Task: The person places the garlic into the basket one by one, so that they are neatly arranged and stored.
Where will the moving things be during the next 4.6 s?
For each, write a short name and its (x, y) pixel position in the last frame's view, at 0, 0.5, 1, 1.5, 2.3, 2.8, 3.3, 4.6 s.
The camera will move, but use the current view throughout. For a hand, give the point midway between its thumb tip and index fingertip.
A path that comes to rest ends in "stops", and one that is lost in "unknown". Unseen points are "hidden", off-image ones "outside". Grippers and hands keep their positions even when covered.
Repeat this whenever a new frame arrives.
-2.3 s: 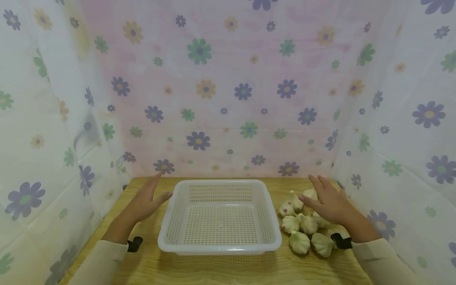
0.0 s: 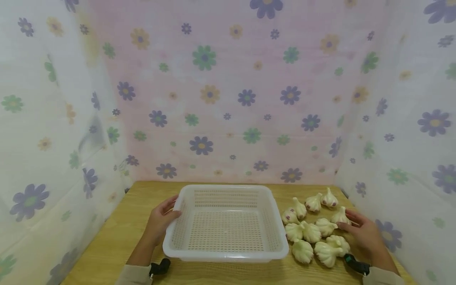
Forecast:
white garlic bulb: (341, 218) (341, 218) (339, 210) (332, 199) (308, 185) (280, 184) (260, 185) (223, 197)
right hand: (345, 215) (347, 219) (347, 211) (342, 200) (316, 184) (286, 183) (266, 185) (229, 198)

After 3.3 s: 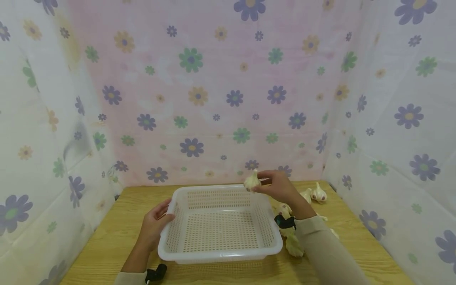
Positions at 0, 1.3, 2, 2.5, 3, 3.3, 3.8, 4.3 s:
white garlic bulb: (252, 183) (216, 198) (201, 206) (193, 209) (192, 210) (192, 211) (190, 215) (189, 214)
right hand: (258, 183) (221, 198) (207, 206) (200, 211) stops

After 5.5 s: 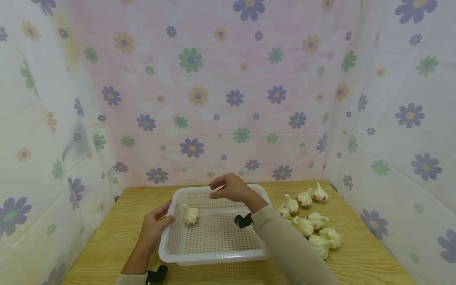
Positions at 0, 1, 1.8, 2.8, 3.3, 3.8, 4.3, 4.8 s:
right hand: (212, 192) (256, 191) (313, 197) (336, 205) (332, 215) (328, 217) (325, 217) (323, 217)

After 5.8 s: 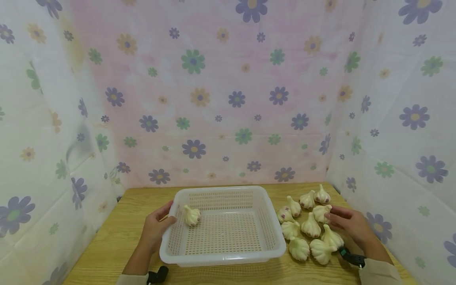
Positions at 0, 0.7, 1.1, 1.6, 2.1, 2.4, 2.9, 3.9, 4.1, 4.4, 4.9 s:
white garlic bulb: (321, 214) (318, 206) (314, 199) (301, 191) (288, 185) (278, 184) (262, 187) (235, 201) (231, 204) (226, 207) (219, 213)
right hand: (334, 212) (331, 202) (326, 195) (311, 187) (298, 181) (288, 179) (269, 182) (238, 194) (232, 197) (227, 201) (221, 206)

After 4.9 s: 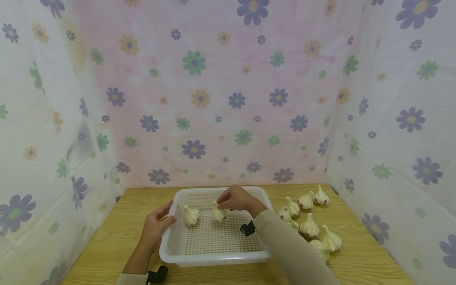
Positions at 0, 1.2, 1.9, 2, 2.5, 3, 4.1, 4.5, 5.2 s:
white garlic bulb: (219, 213) (206, 215) (212, 223) (214, 225) (209, 226) (206, 215) stops
right hand: (221, 206) (207, 208) (210, 215) (212, 217) (213, 222) (213, 213) (215, 213) (216, 206) (231, 191)

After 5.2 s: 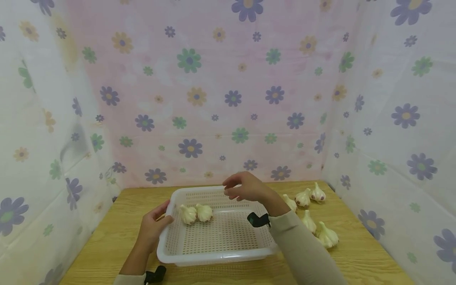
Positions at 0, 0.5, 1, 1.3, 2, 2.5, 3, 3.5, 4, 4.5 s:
right hand: (228, 190) (257, 191) (291, 196) (313, 197) (331, 211) (333, 223) stops

